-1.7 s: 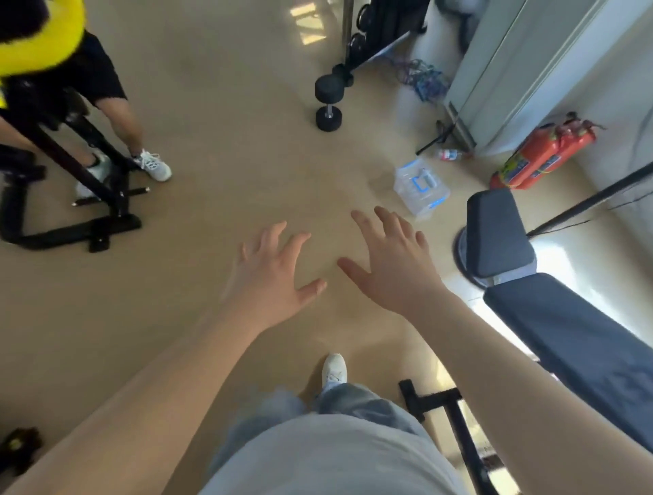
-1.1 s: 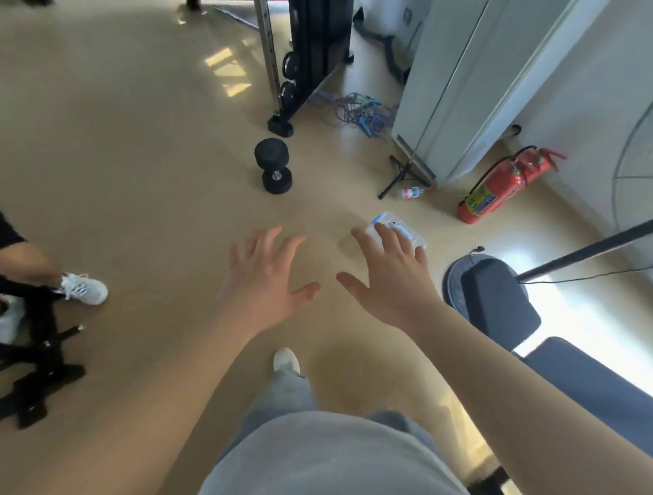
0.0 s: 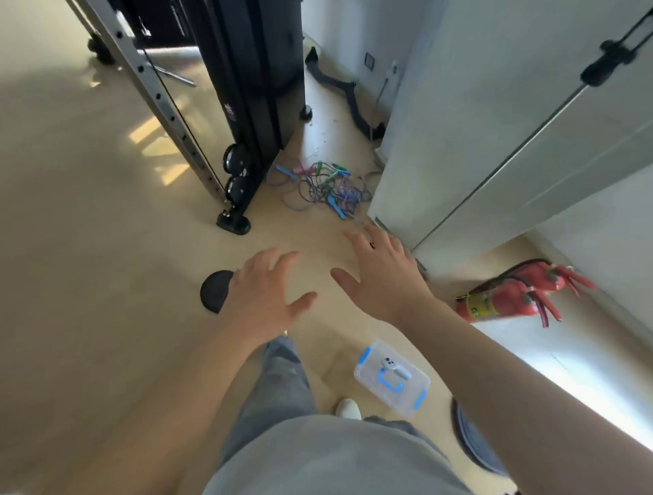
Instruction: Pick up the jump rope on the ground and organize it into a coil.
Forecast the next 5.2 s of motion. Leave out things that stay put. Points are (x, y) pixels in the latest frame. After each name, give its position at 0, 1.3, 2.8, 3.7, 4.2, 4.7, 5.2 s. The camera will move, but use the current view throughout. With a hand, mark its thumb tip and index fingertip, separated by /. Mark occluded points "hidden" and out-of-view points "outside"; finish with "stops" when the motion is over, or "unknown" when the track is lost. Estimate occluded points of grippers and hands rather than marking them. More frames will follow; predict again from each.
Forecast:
jump rope with blue handles and yellow cord: (335, 184) (335, 184) (338, 193) (336, 193) (326, 182) (320, 181) (328, 179)
left hand: (314, 291)/(294, 249) (328, 122)/(322, 123) (330, 199)/(331, 199) (328, 186)/(333, 190) (323, 172)/(324, 174) (316, 168)/(323, 168) (323, 167)/(327, 169)
right hand: (335, 267)/(349, 226) (331, 126)/(344, 124) (338, 206)/(345, 199) (332, 199)/(338, 201) (328, 185)/(332, 166) (319, 178)/(321, 178) (329, 177)/(328, 174)

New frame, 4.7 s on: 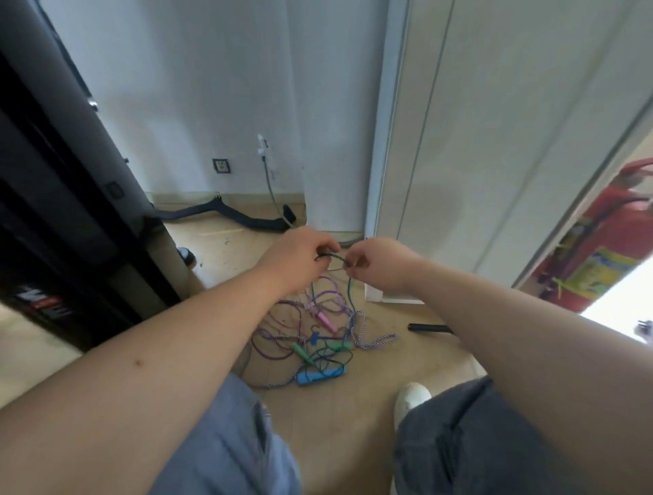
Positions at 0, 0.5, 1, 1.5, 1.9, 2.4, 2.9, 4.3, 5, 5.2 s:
jump rope with blue handles and yellow cord: (326, 286) (340, 270) (339, 251) (340, 276) (348, 271) (362, 268) (346, 275) (340, 262) (328, 263) (328, 264)
left hand: (328, 256)/(338, 247) (346, 239)/(350, 242) (336, 234)/(339, 215) (345, 264)/(350, 274) (357, 287)/(360, 277) (360, 287)/(363, 276) (348, 257)/(352, 268) (340, 257)/(350, 259) (330, 229)/(336, 234) (327, 227)/(334, 230)
right hand: (348, 267)/(345, 268) (368, 248)/(362, 246) (344, 236)/(342, 249) (348, 247)/(355, 257) (344, 229)/(338, 237) (359, 231)/(358, 239) (355, 217)/(356, 237) (352, 225)/(346, 220) (334, 266)/(332, 271) (331, 260)/(333, 253)

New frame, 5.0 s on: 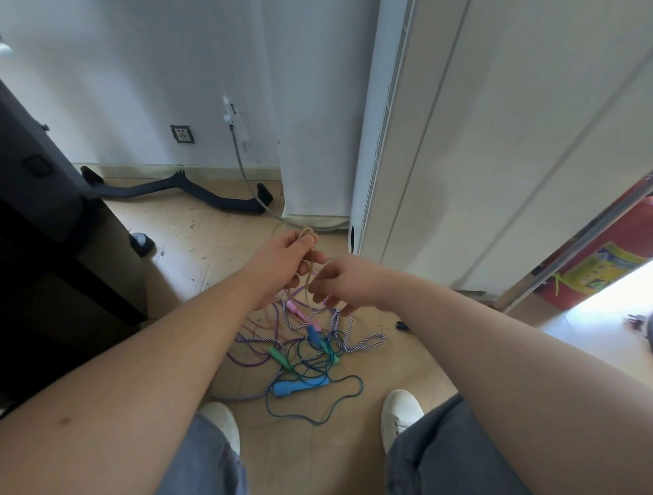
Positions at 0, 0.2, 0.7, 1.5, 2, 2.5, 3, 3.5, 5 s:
jump rope with blue handles and yellow cord: (308, 276) (308, 277) (309, 275) (316, 292) (311, 283) (312, 286) (312, 285) (316, 276) (314, 297)
left hand: (310, 236)/(319, 244) (306, 234)/(316, 239) (308, 226)/(314, 232) (310, 249)/(321, 256) (305, 235)/(316, 238) (313, 233)/(324, 236) (313, 226)/(319, 234) (312, 273)/(311, 292) (320, 266)/(326, 278)
right hand: (316, 284)/(313, 288) (311, 277)/(315, 264) (310, 296)/(300, 286) (335, 264)/(333, 271) (313, 274)/(311, 265) (301, 278)/(307, 263) (317, 264)/(315, 281) (372, 194)/(359, 208) (333, 279)/(333, 243)

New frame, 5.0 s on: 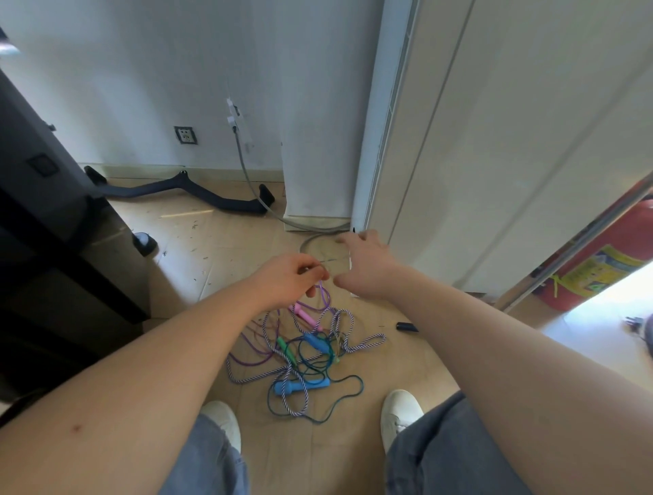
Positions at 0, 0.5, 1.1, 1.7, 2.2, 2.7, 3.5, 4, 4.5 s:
jump rope with blue handles and yellow cord: (316, 296) (314, 282) (310, 315) (306, 308) (312, 310) (311, 324) (324, 321) (312, 315) (325, 316)
left hand: (323, 265)/(329, 277) (318, 263)/(323, 278) (297, 289)/(289, 296) (291, 285)/(288, 295) (296, 284)/(289, 293) (298, 239)/(305, 261) (318, 254)/(327, 272) (315, 254)/(328, 257) (289, 223)/(298, 226)
right hand: (336, 278)/(335, 243) (326, 255)/(335, 262) (326, 298)/(331, 288) (310, 236)/(316, 262) (327, 246)/(331, 251) (334, 306)/(351, 302) (317, 249)/(315, 265) (330, 258)/(321, 254) (317, 320)/(310, 315)

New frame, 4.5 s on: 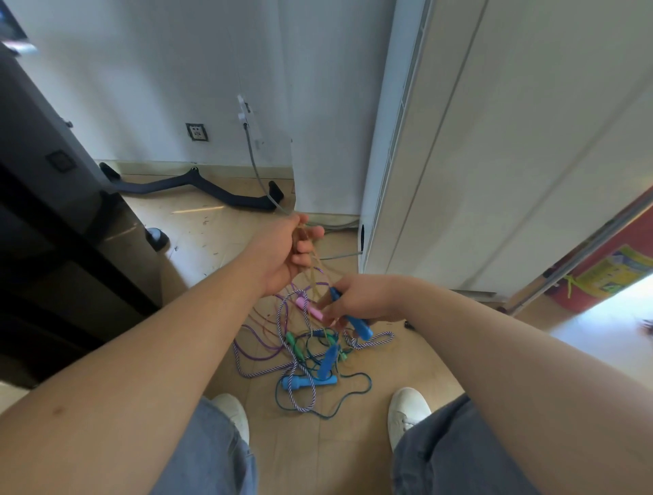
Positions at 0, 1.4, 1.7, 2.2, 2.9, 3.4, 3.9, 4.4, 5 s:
jump rope with blue handles and yellow cord: (335, 311) (347, 310) (363, 290) (355, 285) (340, 267) (337, 259) (321, 251) (337, 299) (308, 283)
left hand: (300, 219)/(308, 221) (245, 217)/(247, 206) (279, 246)/(267, 256) (337, 270)/(346, 272) (325, 255)/(335, 234) (315, 243)/(333, 249) (311, 284)/(312, 296) (334, 301)/(323, 321) (310, 264)/(288, 283)
right hand: (326, 315)/(320, 310) (328, 319)/(337, 326) (350, 298)/(349, 299) (343, 305)/(335, 296) (335, 292)/(334, 290) (330, 277)/(328, 278) (327, 268)/(331, 269) (356, 296)/(349, 299) (320, 288)/(321, 288)

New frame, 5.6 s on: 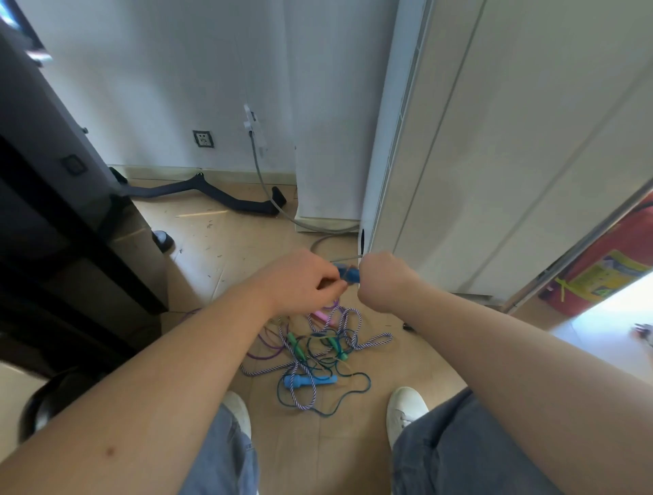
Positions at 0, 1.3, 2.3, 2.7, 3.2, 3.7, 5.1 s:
jump rope with blue handles and yellow cord: (347, 276) (331, 310) (332, 304) (338, 272) (363, 231) (344, 297) (351, 238)
left hand: (348, 279)/(326, 298) (351, 274)/(316, 281) (351, 259)/(314, 276) (337, 256)/(333, 273) (340, 253)/(335, 282) (357, 255)/(332, 274) (335, 250)/(329, 278)
right hand: (369, 281)/(367, 280) (348, 311)/(363, 312) (344, 311)/(357, 316) (344, 293)/(350, 294) (364, 247)/(367, 251) (358, 302)/(362, 299) (345, 261)/(355, 265)

